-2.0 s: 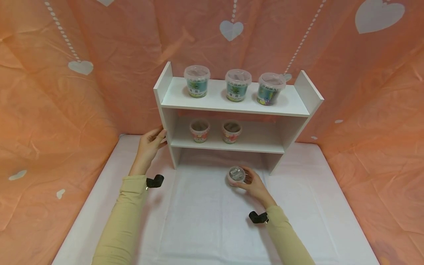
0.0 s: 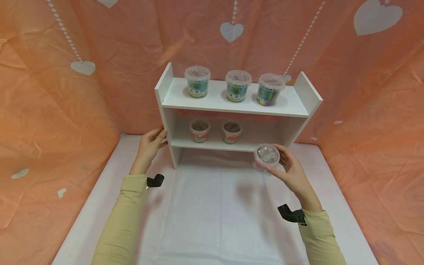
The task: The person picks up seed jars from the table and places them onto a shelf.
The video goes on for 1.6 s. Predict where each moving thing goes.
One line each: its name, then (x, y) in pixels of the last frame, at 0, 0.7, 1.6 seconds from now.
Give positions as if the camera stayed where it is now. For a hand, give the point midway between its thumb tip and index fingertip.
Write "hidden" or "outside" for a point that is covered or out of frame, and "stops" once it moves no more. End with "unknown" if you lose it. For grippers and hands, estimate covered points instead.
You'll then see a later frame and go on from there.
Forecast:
small clear seed jar with pink label: (266, 157) (264, 138) (260, 137)
right hand: (266, 157) (264, 136) (260, 134)

